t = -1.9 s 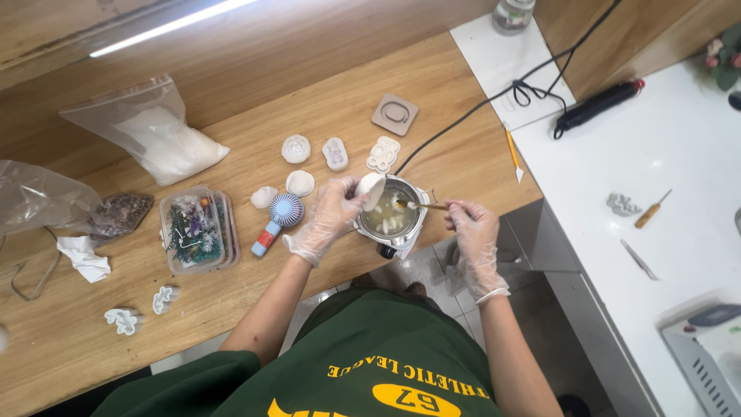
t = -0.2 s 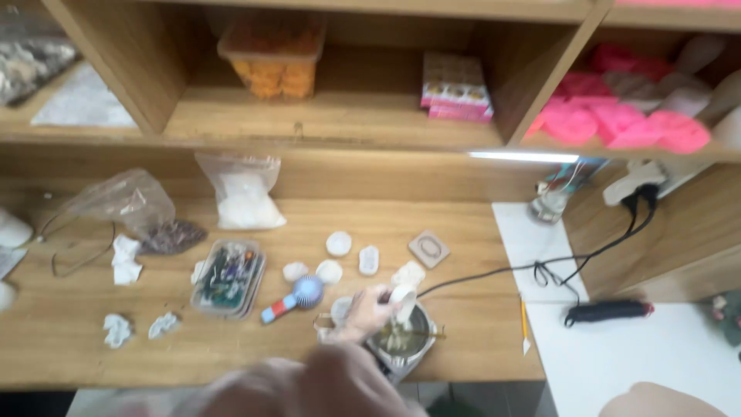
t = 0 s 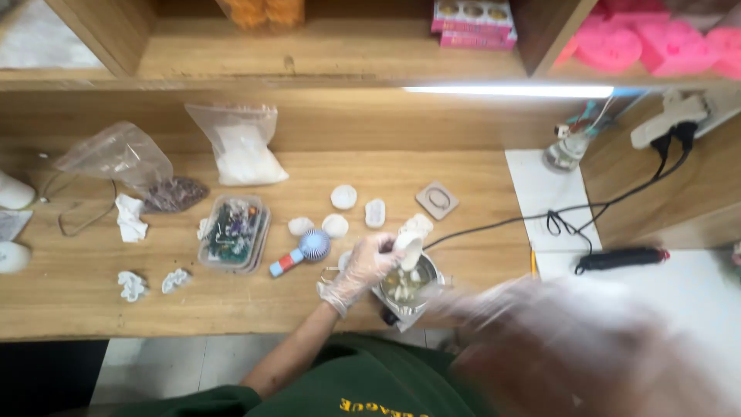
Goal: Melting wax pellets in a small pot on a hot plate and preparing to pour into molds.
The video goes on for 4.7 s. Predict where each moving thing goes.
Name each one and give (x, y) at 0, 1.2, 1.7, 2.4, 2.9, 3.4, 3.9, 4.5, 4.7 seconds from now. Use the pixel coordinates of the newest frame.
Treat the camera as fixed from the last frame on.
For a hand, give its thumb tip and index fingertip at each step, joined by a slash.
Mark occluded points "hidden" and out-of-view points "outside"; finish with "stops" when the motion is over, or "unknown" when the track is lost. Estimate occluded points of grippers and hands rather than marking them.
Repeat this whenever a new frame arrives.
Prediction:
white round silicone mold cup: (408, 249) (411, 241) (439, 252) (407, 241) (393, 260) (383, 261) (375, 254) (355, 247) (352, 246)
steel melting pot with wire handle: (406, 281) (406, 281) (406, 281) (406, 281) (406, 281) (406, 281) (406, 281) (417, 280) (427, 276)
small white electric hot plate: (408, 295) (408, 295) (408, 295) (408, 295) (408, 295) (408, 295) (408, 295) (416, 291) (425, 287)
left hand: (404, 254)/(401, 246) (401, 238)/(405, 234) (408, 247)/(412, 243) (392, 236)/(395, 234) (383, 254)/(386, 252) (374, 254)/(376, 252) (361, 248)/(364, 245) (341, 241)/(344, 238) (338, 241)/(340, 237)

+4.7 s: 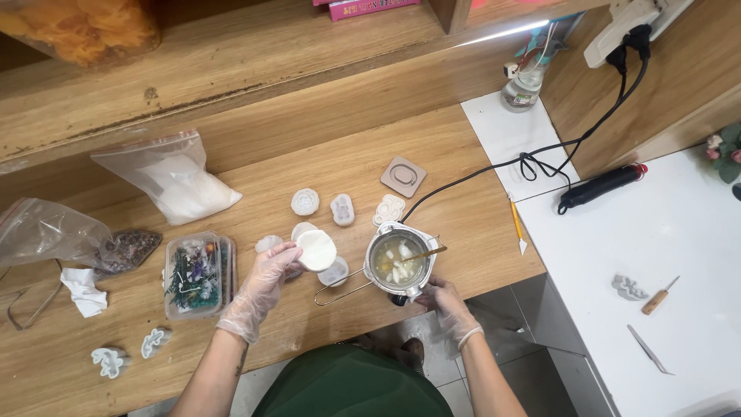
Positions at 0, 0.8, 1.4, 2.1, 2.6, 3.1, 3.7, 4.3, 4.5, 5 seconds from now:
white round silicone mold cup: (315, 250) (335, 248) (357, 242) (362, 199) (383, 202) (411, 202) (420, 209) (421, 207) stops
small gold spoon: (424, 255) (424, 255) (446, 203) (443, 199) (451, 218) (459, 194) (450, 189) (443, 188) (437, 188) (454, 194)
steel melting pot with wire handle: (399, 258) (441, 217) (430, 207) stops
small white electric hot plate: (401, 270) (436, 231) (429, 228) stops
left hand: (298, 250)/(300, 244) (318, 250)/(320, 244) (339, 245)/(340, 239) (345, 199)/(348, 196) (367, 200)/(369, 196) (396, 197)/(400, 197) (404, 196)/(411, 202) (404, 195)/(410, 193) (404, 196)/(410, 193) (406, 202)/(409, 189)
right hand: (422, 284)/(417, 279) (455, 246)/(447, 242) (458, 190)/(458, 192) (469, 211)/(464, 205) (474, 222)/(468, 220) (497, 206)/(491, 200) (488, 203)/(483, 194) (484, 199)/(478, 193) (483, 197)/(476, 192) (495, 204)/(489, 199)

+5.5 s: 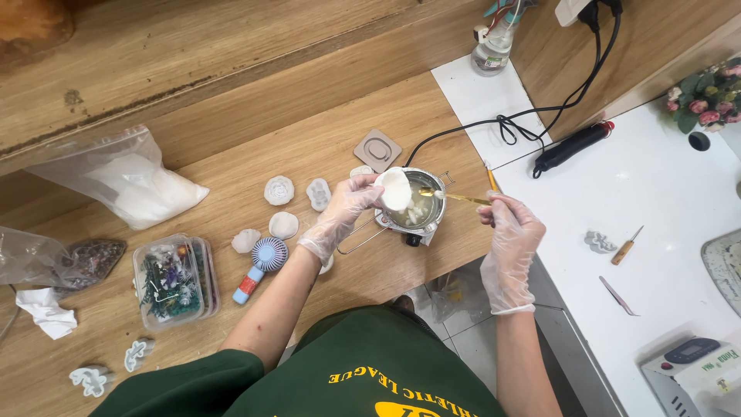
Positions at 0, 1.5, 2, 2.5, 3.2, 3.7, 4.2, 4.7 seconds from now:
white round silicone mold cup: (394, 190) (388, 208) (395, 216) (400, 215) (402, 203) (401, 199) (403, 196) (404, 194)
small gold spoon: (456, 197) hidden hidden hidden hidden (455, 217) stops
left hand: (382, 189)/(385, 180) (367, 216)/(382, 190) (368, 213)/(389, 186) (404, 252)/(399, 183) (408, 235)/(397, 174) (408, 232)/(398, 171) (418, 230)/(402, 169) (422, 220)/(404, 168)
right hand: (492, 201)/(486, 195) (417, 233)/(412, 204) (419, 241)/(426, 195) (425, 234)/(424, 192) (427, 222)/(421, 214) (429, 212)/(419, 207) stops

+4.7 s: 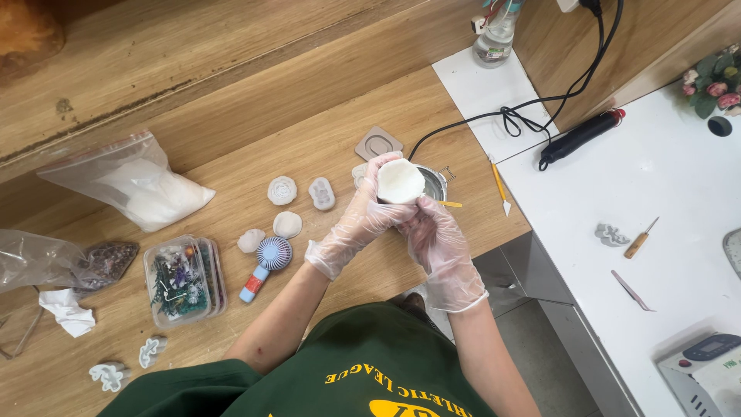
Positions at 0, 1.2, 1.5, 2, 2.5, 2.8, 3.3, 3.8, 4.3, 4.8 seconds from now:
white round silicone mold cup: (399, 183) (397, 168) (392, 167) (388, 173) (399, 175) (400, 177) (395, 171) (397, 169) (395, 180) (396, 183)
left hand: (416, 208)/(398, 158) (411, 187)/(392, 140) (407, 190)/(388, 141) (388, 197)/(393, 156) (397, 199)/(405, 154) (399, 205)/(411, 155) (397, 201)/(402, 148) (399, 200)/(403, 144) (390, 212)/(406, 153) (387, 217)/(411, 159)
right hand: (425, 197)/(413, 191) (421, 182)/(418, 180) (426, 177)/(423, 175) (411, 194)/(411, 183) (427, 185)/(419, 176) (428, 181)/(418, 175) (431, 177)/(420, 172) (429, 169)/(420, 170) (423, 178)/(414, 171) (424, 178)/(414, 172)

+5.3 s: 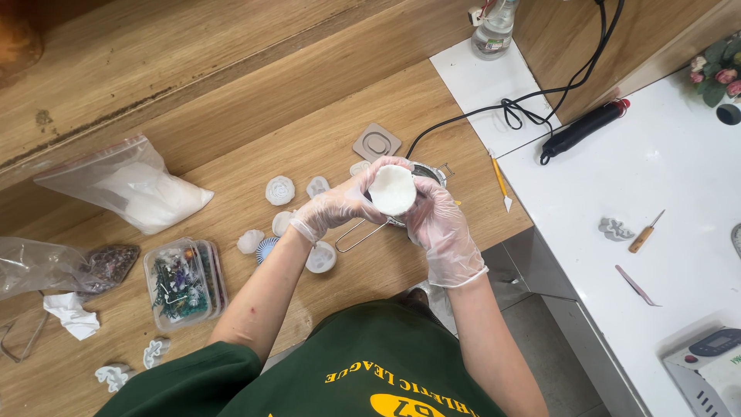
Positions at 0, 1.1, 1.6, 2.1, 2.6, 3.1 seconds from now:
white round silicone mold cup: (391, 190) (378, 191) (372, 196) (394, 206) (393, 205) (282, 248)
left hand: (387, 227)/(410, 170) (370, 187)/(389, 173) (375, 168)/(391, 180) (398, 174)/(411, 186) (398, 174)/(410, 183) (285, 225)/(297, 224)
right hand: (419, 179)/(411, 175) (417, 191)/(416, 192) (403, 197)/(397, 192) (419, 195)/(412, 189) (422, 184)/(406, 178) (433, 186)/(431, 181)

